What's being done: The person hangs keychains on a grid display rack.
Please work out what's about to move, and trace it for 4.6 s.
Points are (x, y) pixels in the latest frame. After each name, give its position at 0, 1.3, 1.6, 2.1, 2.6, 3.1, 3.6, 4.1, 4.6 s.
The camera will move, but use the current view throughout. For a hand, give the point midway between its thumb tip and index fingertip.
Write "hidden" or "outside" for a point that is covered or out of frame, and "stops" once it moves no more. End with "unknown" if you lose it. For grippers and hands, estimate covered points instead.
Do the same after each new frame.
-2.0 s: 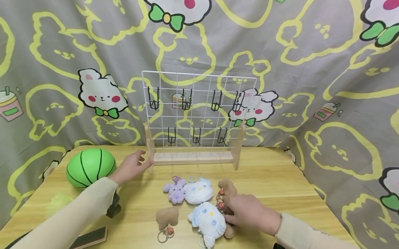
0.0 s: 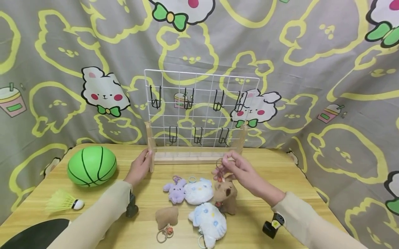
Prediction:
brown capybara plush keychain: (225, 191) (146, 130) (150, 133) (152, 128) (156, 126) stops
right hand: (222, 162) (153, 103) (154, 107) (159, 115) (166, 141) (186, 173) (192, 180) (193, 183) (194, 183)

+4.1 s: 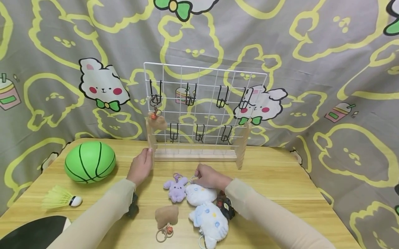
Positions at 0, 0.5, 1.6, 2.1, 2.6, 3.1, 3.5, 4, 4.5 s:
white and blue cat plush keychain: (201, 194) (202, 195) (203, 193) (202, 193) (197, 183) (191, 146) (186, 132) (187, 128) (191, 128)
right hand: (194, 182) (195, 182) (199, 173) (200, 169) (201, 155) (200, 116) (196, 102) (194, 106) (198, 113)

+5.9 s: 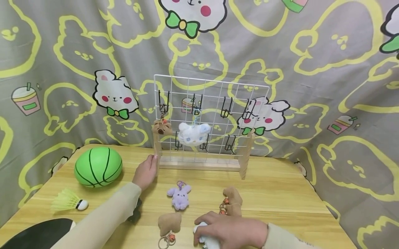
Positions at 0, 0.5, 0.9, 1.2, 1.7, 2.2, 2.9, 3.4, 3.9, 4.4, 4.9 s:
white and blue cat plush keychain: (208, 238) (206, 239) (210, 241) (209, 243) (211, 245) (214, 247) (225, 247) (225, 244) (216, 209) (226, 148) (221, 136)

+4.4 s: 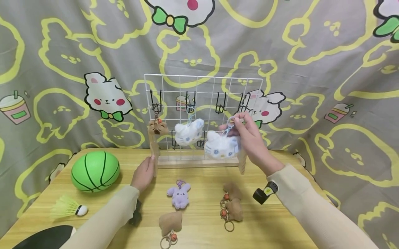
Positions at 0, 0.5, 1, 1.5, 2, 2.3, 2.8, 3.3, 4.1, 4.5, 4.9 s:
white and blue cat plush keychain: (222, 145) (217, 133) (215, 132) (218, 131) stops
right hand: (234, 120) (229, 108) (224, 113) (227, 119) (239, 133) (239, 155) (223, 202) (224, 205) (228, 199) (233, 187) (239, 175)

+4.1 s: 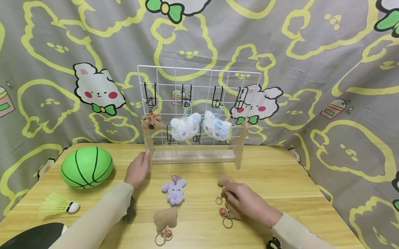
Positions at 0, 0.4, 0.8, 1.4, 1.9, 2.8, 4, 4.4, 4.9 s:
brown capybara plush keychain: (225, 182) (226, 183) (229, 188) (239, 160) (247, 130) (240, 127) (237, 121) stops
right hand: (224, 195) (229, 183) (235, 171) (247, 139) (258, 108) (250, 107) (249, 138) (217, 172) (167, 232)

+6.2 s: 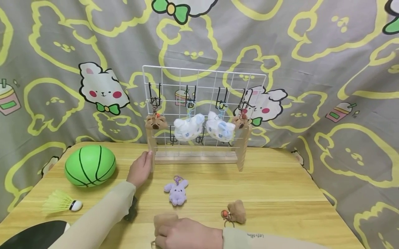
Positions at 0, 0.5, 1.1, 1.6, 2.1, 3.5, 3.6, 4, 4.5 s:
brown capybara plush keychain: (164, 220) (163, 221) (163, 221) (163, 223) (172, 205) (172, 165) stops
right hand: outside outside outside (161, 215) (170, 184) (172, 148) (172, 148) (175, 150) (181, 160)

